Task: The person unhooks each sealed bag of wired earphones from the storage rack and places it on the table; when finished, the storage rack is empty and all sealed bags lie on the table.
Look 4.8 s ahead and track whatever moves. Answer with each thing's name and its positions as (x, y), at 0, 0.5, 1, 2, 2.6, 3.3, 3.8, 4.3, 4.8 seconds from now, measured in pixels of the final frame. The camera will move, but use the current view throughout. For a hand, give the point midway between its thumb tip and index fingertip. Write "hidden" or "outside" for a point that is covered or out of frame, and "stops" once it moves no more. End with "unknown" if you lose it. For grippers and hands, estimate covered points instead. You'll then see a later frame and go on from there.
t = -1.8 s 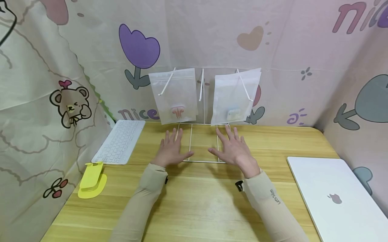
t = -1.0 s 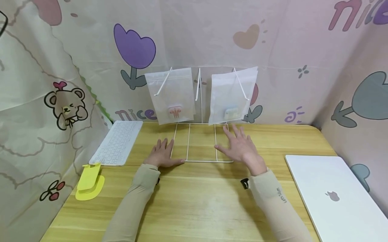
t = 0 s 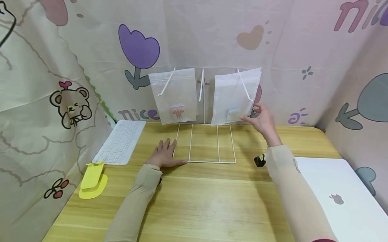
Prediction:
sealed bag with blue earphones: (235, 97) (235, 98) (233, 98) (235, 101) (238, 105) (242, 111) (247, 118) (250, 126) (256, 134)
right hand: (246, 110) (246, 105) (246, 106) (248, 109) (250, 113) (256, 120) (264, 130) (272, 137) (279, 146)

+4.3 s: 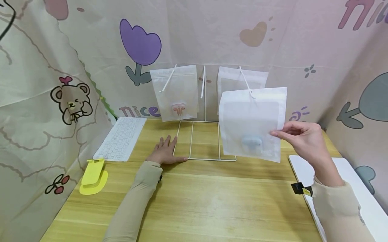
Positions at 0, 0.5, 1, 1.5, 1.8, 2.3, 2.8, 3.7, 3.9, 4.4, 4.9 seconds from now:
sealed bag with blue earphones: (252, 124) (257, 132) (264, 142) (263, 155) (268, 155) (265, 158) (263, 160) stops
right hand: (274, 136) (281, 144) (291, 156) (287, 165) (290, 163) (284, 159) (279, 161) (283, 162) (282, 158) (272, 141) (260, 117)

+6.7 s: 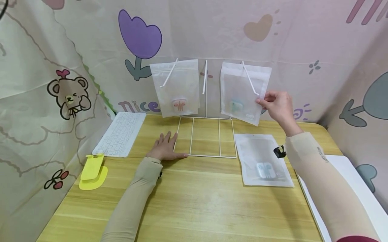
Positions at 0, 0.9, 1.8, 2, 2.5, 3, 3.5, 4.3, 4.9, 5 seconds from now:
sealed bag with green earphones: (244, 93) (248, 102) (254, 116) (255, 119) (259, 125) (258, 143) (236, 175) (228, 185) (221, 192) (220, 192)
right hand: (256, 100) (262, 109) (274, 126) (278, 129) (283, 137) (284, 156) (263, 186) (249, 187) (241, 191) (241, 191)

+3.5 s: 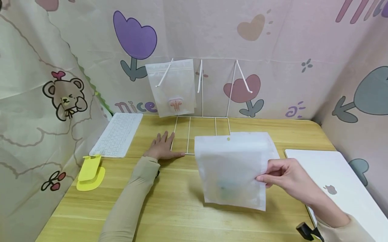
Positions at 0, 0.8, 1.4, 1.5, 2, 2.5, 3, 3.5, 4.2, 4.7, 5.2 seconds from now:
sealed bag with green earphones: (232, 172) (224, 182) (218, 189) (217, 189) stops
right hand: (258, 182) (245, 183) (238, 187) (237, 188) (235, 191) (234, 188) (239, 183) (236, 150) (227, 144) stops

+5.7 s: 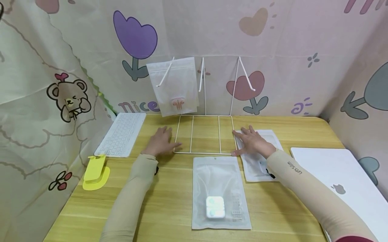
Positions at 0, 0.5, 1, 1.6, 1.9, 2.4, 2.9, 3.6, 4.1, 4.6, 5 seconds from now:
sealed bag with pink earphones: (174, 87) (174, 87) (174, 87) (174, 90) (172, 91) (170, 97) (168, 103) (165, 114) (162, 120) (163, 127) (164, 161)
left hand: (171, 136) (151, 103) (154, 98) (154, 96) (154, 97) (155, 102) (152, 109) (146, 121) (141, 129) (137, 143) (139, 165)

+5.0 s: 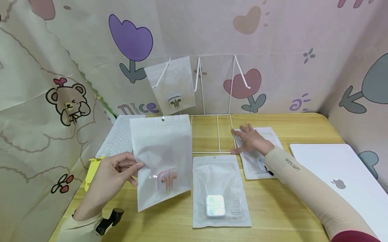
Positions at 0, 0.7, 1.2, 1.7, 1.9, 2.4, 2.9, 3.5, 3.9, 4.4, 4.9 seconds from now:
sealed bag with pink earphones: (162, 161) (161, 191) (165, 204) stops
left hand: (137, 166) (136, 191) (141, 202) (140, 205) (140, 205) (138, 206) (133, 174) (143, 117) (149, 100) (156, 97) (155, 100)

